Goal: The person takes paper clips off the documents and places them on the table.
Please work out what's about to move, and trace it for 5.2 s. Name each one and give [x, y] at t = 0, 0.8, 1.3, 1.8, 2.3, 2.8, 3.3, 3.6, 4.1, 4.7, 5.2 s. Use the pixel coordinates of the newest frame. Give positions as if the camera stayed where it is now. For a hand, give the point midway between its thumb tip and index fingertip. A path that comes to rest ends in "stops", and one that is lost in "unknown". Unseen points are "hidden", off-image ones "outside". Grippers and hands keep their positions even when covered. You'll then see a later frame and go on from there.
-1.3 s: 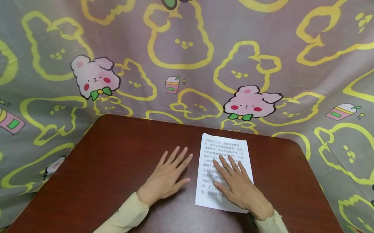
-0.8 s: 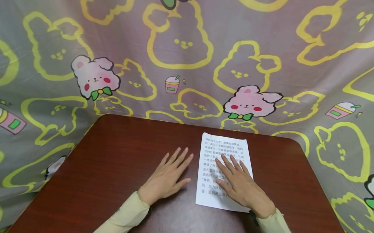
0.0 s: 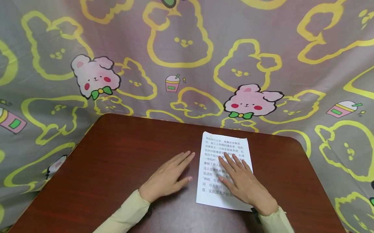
left hand: [193, 166] [193, 165] [195, 167] [195, 167] [196, 169] [197, 169] [198, 168] [199, 166] stops

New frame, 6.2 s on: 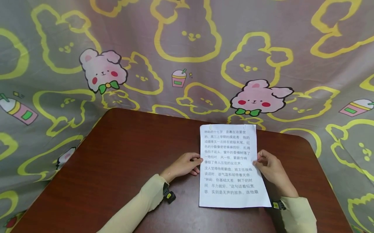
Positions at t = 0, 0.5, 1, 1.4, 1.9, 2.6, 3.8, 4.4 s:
right hand: [255, 163] [253, 162] [252, 160] [252, 162] [251, 161] [248, 162] [251, 149] [257, 139]

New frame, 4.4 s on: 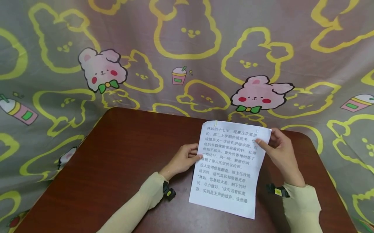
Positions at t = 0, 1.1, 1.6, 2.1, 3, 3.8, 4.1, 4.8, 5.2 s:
pale pink paper clip: [257, 129] [261, 130] [262, 128] [264, 128] [268, 127] [271, 127] [274, 126] [279, 127] [279, 127]
right hand: [258, 136] [257, 131] [259, 131] [260, 130] [264, 130] [268, 129] [271, 128] [276, 129] [276, 130]

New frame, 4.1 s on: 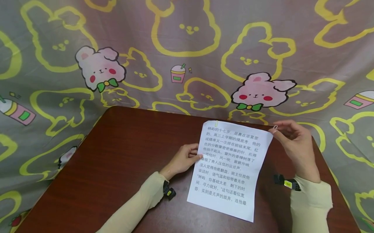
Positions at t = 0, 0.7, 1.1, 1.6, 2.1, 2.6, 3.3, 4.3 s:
pale pink paper clip: [275, 127] [281, 128] [281, 129] [277, 133] [271, 138] [268, 142] [267, 153] [266, 161]
right hand: [272, 127] [278, 128] [278, 129] [275, 134] [270, 138] [267, 143] [265, 154] [265, 159]

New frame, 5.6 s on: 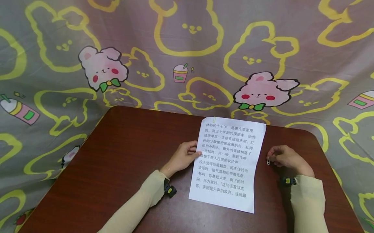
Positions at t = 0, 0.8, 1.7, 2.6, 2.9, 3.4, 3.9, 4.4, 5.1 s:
right hand: [270, 159] [269, 151] [269, 140] [268, 133] [264, 132] [252, 128] [243, 124] [234, 120] [227, 119]

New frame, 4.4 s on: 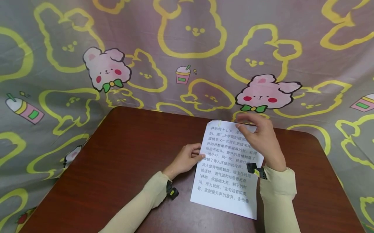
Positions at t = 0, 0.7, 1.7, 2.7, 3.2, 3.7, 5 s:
yellow paper clip: [220, 124] [220, 124] [224, 125] [226, 128] [227, 127] [228, 125] [235, 119]
right hand: [237, 121] [230, 120] [225, 125] [224, 130] [224, 129] [226, 127] [235, 120]

